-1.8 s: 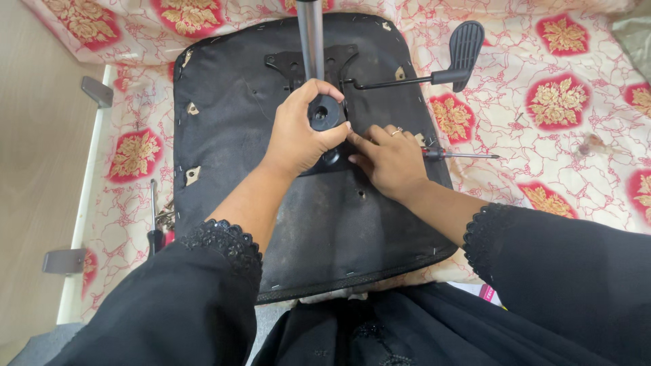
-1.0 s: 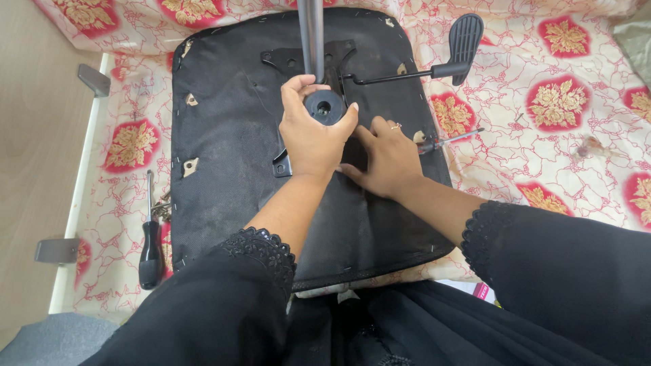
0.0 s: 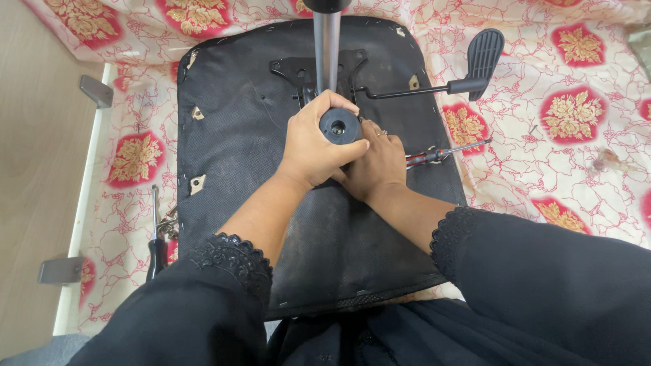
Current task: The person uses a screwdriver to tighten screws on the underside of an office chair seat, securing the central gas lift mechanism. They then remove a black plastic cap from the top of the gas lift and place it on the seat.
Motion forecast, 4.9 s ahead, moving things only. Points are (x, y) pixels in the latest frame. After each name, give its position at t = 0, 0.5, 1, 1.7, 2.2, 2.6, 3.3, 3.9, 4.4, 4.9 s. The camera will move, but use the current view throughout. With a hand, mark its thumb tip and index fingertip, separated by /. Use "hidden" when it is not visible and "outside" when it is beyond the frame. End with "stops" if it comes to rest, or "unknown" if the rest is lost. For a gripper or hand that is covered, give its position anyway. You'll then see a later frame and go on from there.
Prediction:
red and black screwdriver: (429, 157) (432, 150) (433, 154) (430, 150) (450, 151) (450, 154) (458, 160) (470, 168) (460, 170) (461, 176)
left hand: (363, 143)/(350, 115) (374, 127)/(338, 99) (363, 140)/(346, 111) (347, 167)/(330, 115) (290, 241)/(273, 204) (291, 242)/(273, 206) (289, 245)/(273, 210) (244, 302)/(198, 271) (225, 313)/(185, 278) (228, 308)/(184, 277)
right hand: (326, 171)/(351, 136) (339, 163)/(348, 125) (341, 161)/(351, 128) (339, 169)/(357, 137) (377, 167)/(380, 148) (395, 175)/(386, 164) (417, 193)/(401, 187) (440, 207)/(433, 196) (441, 216)/(434, 208) (441, 218)/(433, 212)

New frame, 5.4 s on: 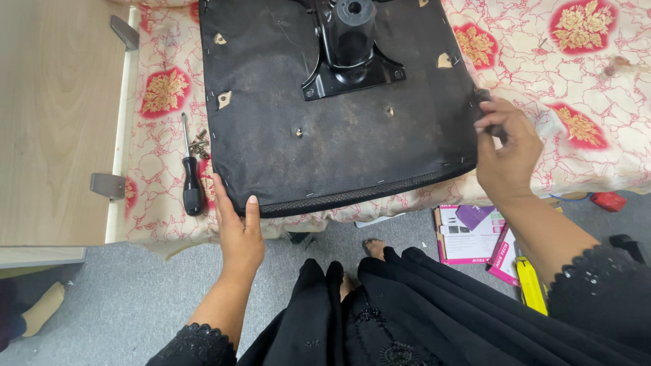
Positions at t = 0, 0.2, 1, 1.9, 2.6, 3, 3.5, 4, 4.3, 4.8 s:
red and black screwdriver: (484, 102) (533, 100) (343, 90) (300, 80) (303, 75) (306, 77) (296, 64) (336, 72) (359, 68) (451, 84)
left hand: (254, 199)/(214, 175) (253, 198)/(214, 175) (263, 161)/(238, 117) (270, 156)/(247, 119) stops
right hand: (483, 127)/(481, 124) (539, 111)/(554, 105) (355, 73)/(356, 48) (298, 64)/(302, 29) (292, 49)/(297, 42) (278, 50)/(297, 34) (286, 76)/(281, 45) (336, 57)/(336, 56) (374, 50)/(371, 53) (476, 68)/(478, 67)

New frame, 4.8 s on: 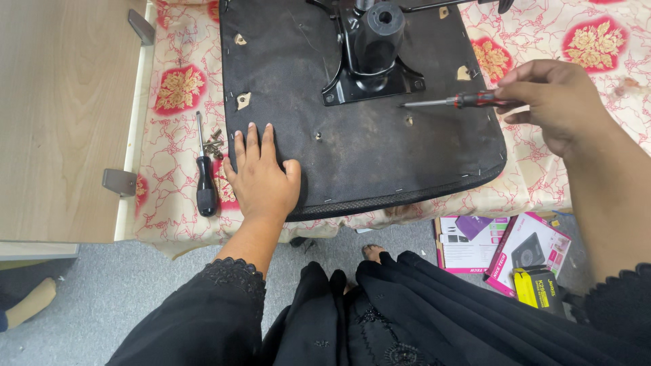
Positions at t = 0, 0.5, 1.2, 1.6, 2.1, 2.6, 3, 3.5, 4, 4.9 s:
red and black screwdriver: (474, 100) (455, 107) (480, 105) (459, 135) (465, 134) (464, 133) (464, 134) (462, 135) (462, 136) (467, 134)
right hand: (501, 86)/(502, 84) (476, 102)/(487, 84) (460, 120)/(475, 103) (424, 161)/(453, 126) stops

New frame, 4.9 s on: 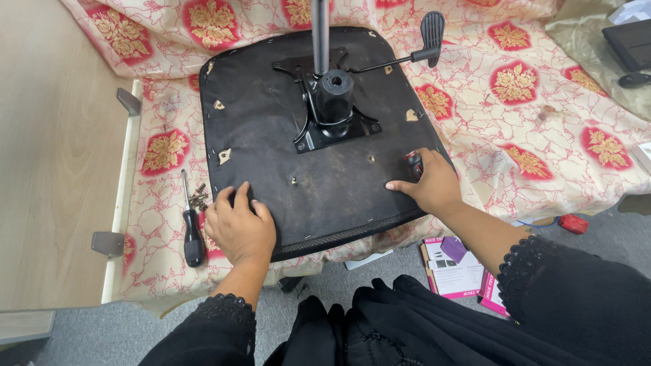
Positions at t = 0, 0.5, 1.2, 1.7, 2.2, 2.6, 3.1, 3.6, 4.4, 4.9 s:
black chair tilt mechanism with gas lift, knob and lever: (329, 94) (329, 94) (329, 94) (329, 94) (329, 94) (327, 95) (329, 105) (327, 117) stops
red and black screwdriver: (415, 164) (415, 166) (418, 163) (424, 128) (455, 145) (430, 107) stops
left hand: (256, 204)/(245, 186) (258, 203)/(236, 182) (279, 183)/(258, 163) (282, 187)/(264, 166) stops
right hand: (387, 188)/(412, 158) (387, 189)/(411, 160) (392, 186)/(406, 166) (417, 145)/(422, 123) (445, 136)/(445, 115) (327, 119)/(332, 72) (325, 125)/(331, 92) (320, 139)/(325, 106) (316, 139)/(321, 105) (315, 144)/(321, 108)

